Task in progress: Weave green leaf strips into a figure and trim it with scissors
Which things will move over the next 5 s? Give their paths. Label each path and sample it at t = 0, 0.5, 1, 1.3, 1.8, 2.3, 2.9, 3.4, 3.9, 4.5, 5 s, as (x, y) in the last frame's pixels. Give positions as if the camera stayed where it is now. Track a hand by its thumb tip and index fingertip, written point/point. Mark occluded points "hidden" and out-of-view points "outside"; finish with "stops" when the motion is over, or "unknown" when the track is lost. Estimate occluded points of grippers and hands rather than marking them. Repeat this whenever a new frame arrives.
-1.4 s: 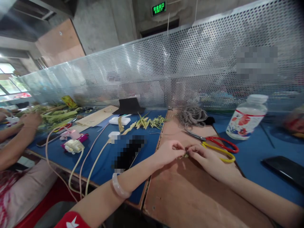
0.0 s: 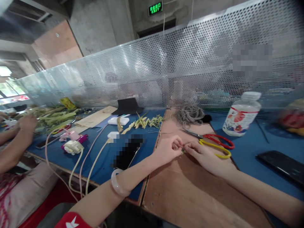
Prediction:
small woven green leaf figure: (183, 151) (183, 152) (182, 152) (183, 152) (181, 155) (179, 156) (179, 156) (181, 156) stops
left hand: (182, 150)/(184, 148) (182, 150)/(183, 148) (181, 150)/(183, 149) (182, 151)/(183, 151) (183, 151)/(184, 151) (182, 151)/(184, 152) (183, 152)/(184, 152) (184, 153)/(187, 153) (184, 154)/(185, 158) stops
right hand: (185, 146)/(185, 152) (186, 146)/(184, 152) (186, 147)/(184, 151) (185, 147)/(184, 151) (185, 149)/(184, 150) (186, 153)/(185, 152) (187, 151)/(183, 155) (188, 150)/(182, 152) (188, 154)/(186, 156) (186, 155)/(184, 158) (187, 156)/(185, 160)

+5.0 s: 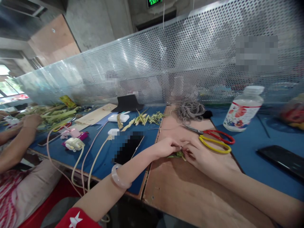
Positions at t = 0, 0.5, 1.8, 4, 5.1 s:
left hand: (184, 149)/(184, 155) (182, 150)/(185, 153) (182, 150)/(180, 154) (181, 156)/(179, 155) (180, 146)/(179, 147)

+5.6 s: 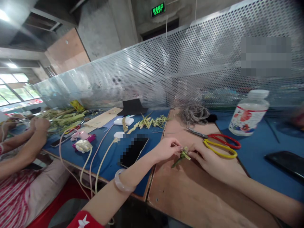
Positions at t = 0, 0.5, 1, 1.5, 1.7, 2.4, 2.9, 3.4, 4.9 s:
small woven green leaf figure: (183, 155) (182, 151) (182, 148) (184, 148) (184, 148) (183, 148) (183, 150) (184, 151) (180, 162)
left hand: (183, 148)/(182, 150) (180, 145)/(180, 147) (181, 142)/(180, 144) (183, 142)/(182, 144) (184, 143)/(182, 144) (182, 143)/(180, 145) (183, 143)/(180, 146) (184, 144)/(181, 147) (189, 157)/(188, 154)
right hand: (191, 151)/(191, 157) (192, 152)/(194, 158) (193, 150)/(194, 155) (192, 151)/(191, 152) (189, 150)/(187, 149) (192, 149)/(188, 151) (189, 151)/(184, 147) (193, 151)/(189, 152) (194, 152)/(196, 160)

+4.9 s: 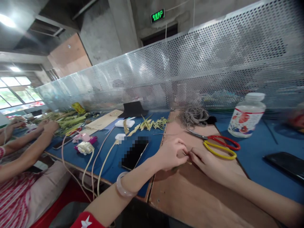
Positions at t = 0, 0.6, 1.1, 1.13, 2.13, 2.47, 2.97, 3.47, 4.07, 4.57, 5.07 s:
small woven green leaf figure: (181, 163) (184, 164) (185, 163) (185, 163) (183, 157) (182, 154) (183, 155) (185, 157) (191, 146) stops
left hand: (189, 158)/(188, 156) (191, 162)/(189, 161) (185, 150)/(187, 153) (185, 150)/(187, 153) (185, 151)/(183, 151) (186, 151)/(183, 150) (186, 152)/(183, 151) (187, 151)/(189, 153) (180, 135)/(180, 137) (191, 145)/(194, 153) (193, 152)/(194, 155)
right hand: (194, 153)/(196, 161) (194, 157)/(197, 168) (196, 155)/(197, 163) (196, 154)/(197, 162) (192, 158)/(195, 166) unknown

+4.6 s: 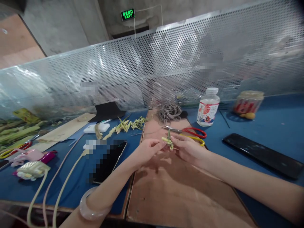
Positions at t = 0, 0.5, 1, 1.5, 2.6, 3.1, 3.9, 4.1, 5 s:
small woven green leaf figure: (169, 142) (169, 144) (169, 146) (168, 147) (170, 147) (166, 151) (170, 150) (172, 151) (177, 155)
scissors with red and yellow handles: (187, 134) (187, 134) (187, 134) (187, 134) (187, 134) (187, 134) (195, 125) (197, 133) (218, 205)
left hand: (166, 142)/(170, 151) (168, 149)/(170, 152) (167, 149)/(163, 150) (167, 152)/(161, 152) (167, 148)/(167, 140) (165, 150)/(165, 140) (167, 150)/(165, 144) (169, 148)/(165, 145) (174, 154)/(171, 149)
right hand: (171, 139)/(168, 137) (170, 141)/(168, 140) (170, 141)/(168, 142) (169, 143)/(169, 142) (170, 142)/(170, 140) (173, 136)/(172, 136) (189, 124)/(193, 131) unknown

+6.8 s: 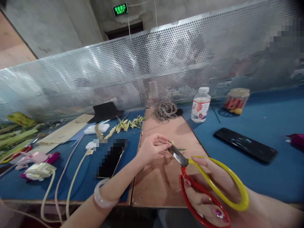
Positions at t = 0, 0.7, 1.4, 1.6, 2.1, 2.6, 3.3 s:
scissors with red and yellow handles: (198, 176) (195, 176) (193, 175) (193, 175) (191, 174) stops
right hand: (195, 162)/(203, 188) (190, 160)/(199, 189) (187, 161)/(193, 190) (188, 162)/(190, 190) (186, 159)/(196, 190) (184, 159)/(193, 189) (184, 157)/(192, 187)

